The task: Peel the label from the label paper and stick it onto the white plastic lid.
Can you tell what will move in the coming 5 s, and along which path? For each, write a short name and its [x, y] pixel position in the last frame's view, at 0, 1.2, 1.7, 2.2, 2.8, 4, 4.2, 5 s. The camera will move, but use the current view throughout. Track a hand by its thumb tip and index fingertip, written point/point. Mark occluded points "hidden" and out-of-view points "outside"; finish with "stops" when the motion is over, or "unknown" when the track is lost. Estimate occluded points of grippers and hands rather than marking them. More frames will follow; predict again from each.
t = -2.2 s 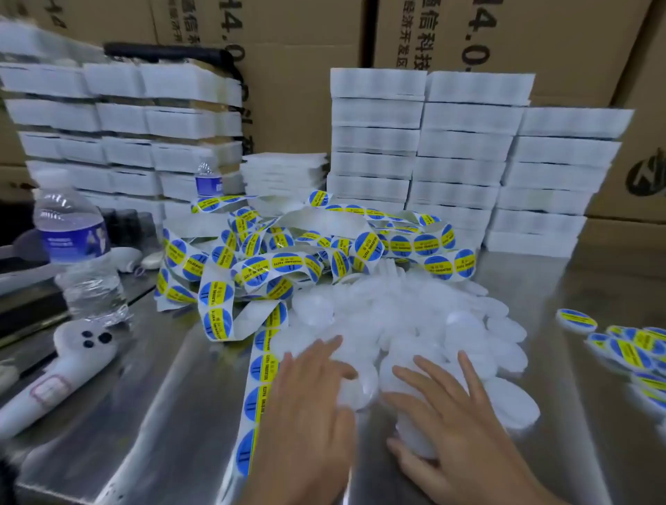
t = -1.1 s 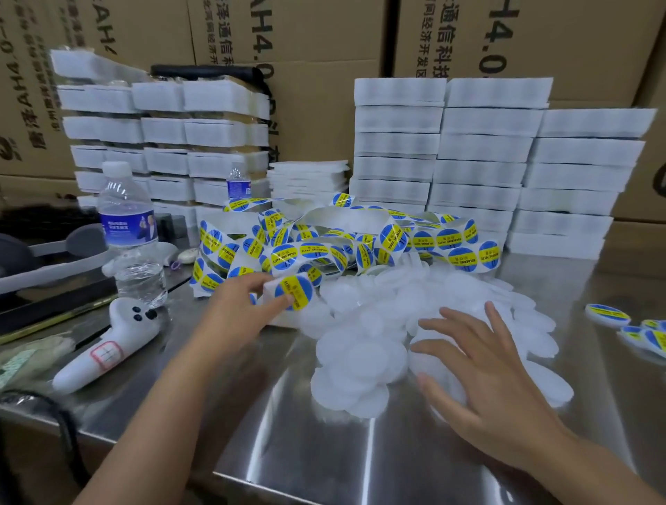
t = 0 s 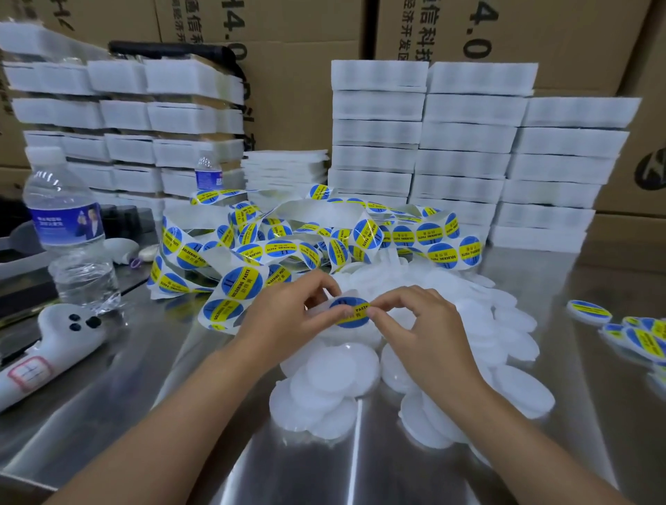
strip of label paper: [312, 307] [280, 272] [296, 271] [286, 268] [279, 272] [277, 271] [281, 268] [260, 284]
round blue and yellow label: [351, 311] [331, 331] [334, 323] [333, 336] hidden hidden [330, 288] [403, 262]
white plastic lid: [332, 369] [332, 369] [332, 369] [332, 369] [330, 357] [304, 363] [313, 353] [358, 303]
round blue and yellow label: hidden [285, 268] [306, 266] [283, 258] [284, 273] [284, 271] [284, 265] [325, 305]
left hand: [354, 308]/[335, 301] [275, 257]/[280, 252] [297, 264]/[298, 251] [277, 263]/[277, 243] [266, 273]/[290, 252] [267, 270]/[292, 251] [289, 263]/[297, 241] [344, 305]/[347, 313]
right hand: [368, 309]/[366, 309] [350, 331]/[350, 338] [349, 338]/[341, 312] [352, 329]/[347, 330] [317, 376]/[336, 284] [323, 385]/[284, 332] [330, 349]/[329, 286] [378, 288]/[407, 252]

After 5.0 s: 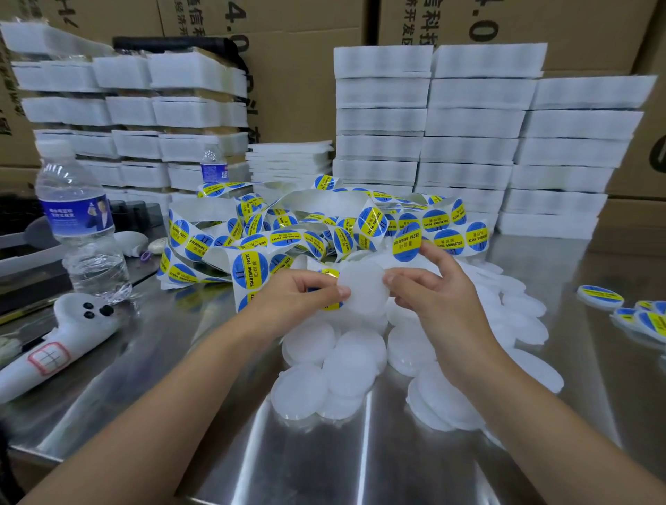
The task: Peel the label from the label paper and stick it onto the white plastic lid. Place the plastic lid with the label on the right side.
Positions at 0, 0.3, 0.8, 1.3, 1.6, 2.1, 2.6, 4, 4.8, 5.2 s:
strip of label paper: [265, 269] [265, 266] [267, 266] [267, 266] [264, 266] [261, 269] [269, 272] [270, 274] [309, 281] [396, 279]
round blue and yellow label: [407, 242] [401, 240] [368, 270] [361, 277] [354, 279] [356, 281] [378, 296] [382, 314] [479, 262] [572, 310]
white plastic lid: [363, 286] [351, 266] [358, 272] [359, 277] [353, 279] [355, 280] [377, 295] [382, 314] [476, 263] [572, 313]
round blue and yellow label: [331, 289] [321, 284] [325, 291] [326, 291] [320, 289] [321, 293] [337, 305] [342, 323] [421, 269] [398, 288]
left hand: [349, 290]/[352, 298] [344, 271]/[349, 277] [347, 285]/[351, 292] [344, 286]/[350, 293] [339, 283]/[343, 295] [347, 281]/[349, 290] [356, 299]/[364, 307] [364, 320]/[366, 329] [444, 268]/[456, 276] [413, 296]/[419, 229]
right hand: [383, 272]/[412, 236] [433, 238]/[418, 249] [417, 250]/[375, 267] [409, 255]/[366, 272] [405, 256]/[360, 276] [433, 248]/[398, 264] [370, 283]/[362, 277] [379, 271]/[375, 307] [444, 286]/[463, 246] [541, 311]/[589, 310]

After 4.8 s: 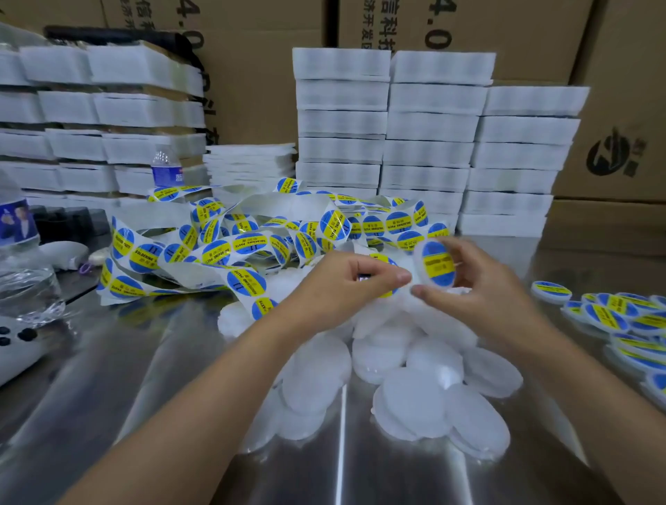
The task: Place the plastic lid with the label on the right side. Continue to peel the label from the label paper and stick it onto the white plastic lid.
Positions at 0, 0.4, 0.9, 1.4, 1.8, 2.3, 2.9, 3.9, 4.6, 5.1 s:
strip of label paper: [265, 289] [358, 283] [371, 317] [370, 318] [346, 275] [308, 258] [319, 270] [361, 316] [357, 317] [356, 318]
round blue and yellow label: [438, 263] [528, 306] [529, 312] [533, 323] stops
white plastic lid: [435, 264] [527, 309] [529, 315] [533, 326] stops
round blue and yellow label: [382, 273] [360, 293] [370, 300] [370, 303] [373, 316] hidden hidden [442, 240] [407, 263] [394, 273]
white plastic lid: hidden hidden hidden hidden hidden [390, 323] [386, 324] [406, 281] [392, 277] [393, 275]
left hand: [405, 270]/[417, 278] [375, 301]/[379, 231] [381, 302]/[395, 276] [377, 309]/[395, 287] [342, 245]/[360, 235] [292, 238]/[307, 211] [298, 243]/[326, 233] [392, 286]/[392, 292] [385, 284]/[388, 296] [384, 280]/[386, 294]
right hand: [406, 289]/[423, 247] [500, 308]/[542, 305] [435, 271]/[435, 261] [392, 309]/[386, 304] [398, 312]/[397, 317] [376, 343]/[383, 279] [398, 325]/[395, 276] [428, 273]/[439, 241] [448, 258]/[426, 276] [429, 266]/[411, 283]

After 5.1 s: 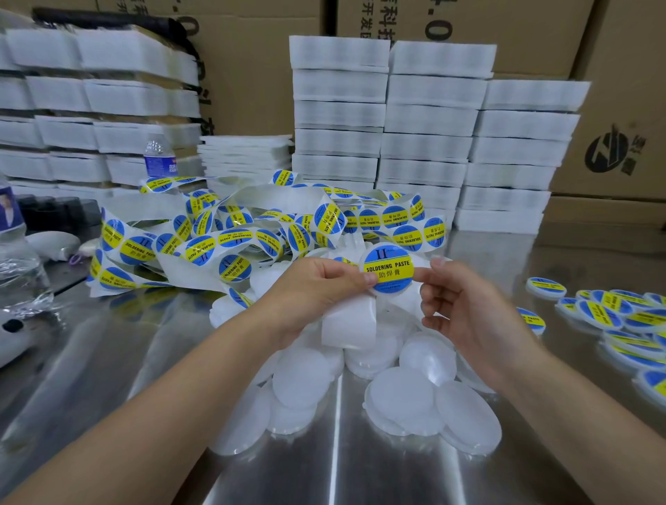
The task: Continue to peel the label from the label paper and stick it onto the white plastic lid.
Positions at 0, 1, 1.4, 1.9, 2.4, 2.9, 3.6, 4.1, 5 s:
strip of label paper: [349, 312] [343, 310] [353, 319] [367, 346] [365, 349] [365, 349] [361, 345] [360, 344] [360, 334]
round blue and yellow label: [388, 268] [376, 264] [396, 277] [408, 299] [408, 310] [409, 308] [405, 311] [399, 315] [397, 297]
white plastic lid: [387, 270] [376, 264] [397, 277] [406, 299] [408, 310] [408, 308] [405, 312] [399, 316] [397, 299]
round blue and yellow label: [341, 262] [336, 253] [353, 266] [371, 291] [372, 294] [370, 294] [367, 293] [366, 293] [362, 278]
left hand: [378, 275]/[380, 288] [370, 266]/[371, 282] [392, 284]/[385, 299] [415, 330]/[394, 330] [415, 334]/[391, 341] [415, 329]/[402, 339] [404, 300]/[399, 330] [401, 289]/[397, 332] [391, 273]/[391, 317]
right hand: [424, 260]/[405, 278] [440, 258]/[419, 272] [410, 266]/[402, 291] [382, 298]/[426, 318] [402, 286]/[444, 323] [421, 277]/[416, 310] [415, 275]/[426, 317] [411, 282]/[430, 320] [375, 324]/[386, 258]

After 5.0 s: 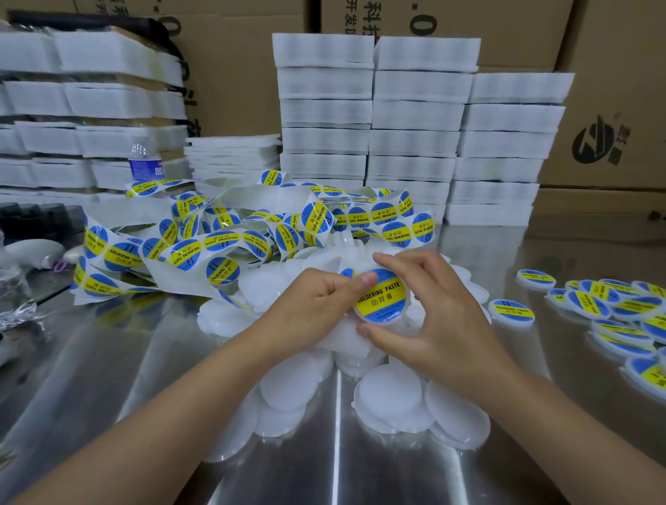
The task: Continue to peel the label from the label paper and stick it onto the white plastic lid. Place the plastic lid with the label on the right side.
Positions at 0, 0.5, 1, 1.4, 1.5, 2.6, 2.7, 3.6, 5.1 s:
strip of label paper: [347, 333] [351, 313] [351, 312] [352, 301] [353, 303] [352, 288] [351, 288] [290, 251] [313, 302]
round blue and yellow label: [512, 310] [512, 310] [526, 304] stops
white plastic lid: [512, 313] [512, 313] [526, 307] stops
round blue and yellow label: [379, 295] [521, 278] [533, 292] [550, 311] stops
white plastic lid: [379, 297] [521, 280] [533, 295] [550, 314] stops
round blue and yellow label: [348, 276] [344, 271] [342, 264] [351, 281] [354, 281] [367, 293] [366, 293] [359, 307] hidden
left hand: [375, 270]/[378, 314] [354, 262]/[381, 292] [359, 284]/[380, 282] [362, 300]/[369, 219] [364, 302]/[368, 212] [369, 296]/[395, 232] [367, 300]/[394, 233] [255, 224]/[264, 186] [314, 275]/[338, 279]
right hand: [361, 322]/[371, 255] [513, 293]/[523, 262] [534, 306]/[536, 292] [418, 276]/[412, 263] [394, 282]/[389, 271] [385, 289]/[380, 277] [383, 286]/[379, 280] [383, 303]/[384, 309] [360, 326]/[365, 266]

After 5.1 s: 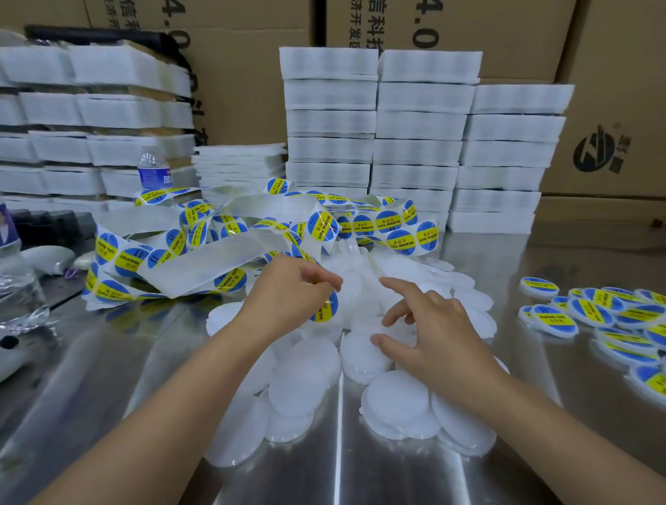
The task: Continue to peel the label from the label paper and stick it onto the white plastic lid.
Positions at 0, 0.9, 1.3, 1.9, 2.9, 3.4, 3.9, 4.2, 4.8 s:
strip of label paper: [321, 309] [328, 311] [331, 315] [338, 313] stops
round blue and yellow label: hidden hidden [426, 233] hidden [384, 262] [376, 269] [374, 271] [375, 271] [370, 274]
white plastic lid: [375, 328] [371, 308] [384, 287] [374, 285] [370, 271] [373, 270] [372, 271] stops
left hand: [322, 283]/[345, 287] [326, 286]/[353, 289] [345, 284]/[356, 301] [354, 276]/[358, 293] [363, 277]/[369, 288] [364, 277]/[371, 286] [363, 276]/[369, 289] [362, 278]/[369, 291] [356, 279]/[366, 292]
right hand: [367, 333]/[372, 274] [382, 315]/[381, 260] [395, 290]/[410, 246] [383, 308]/[398, 254] [422, 266]/[401, 275] [417, 269]/[390, 280] [413, 271]/[389, 280] [413, 272]/[388, 280] [410, 273]/[389, 291]

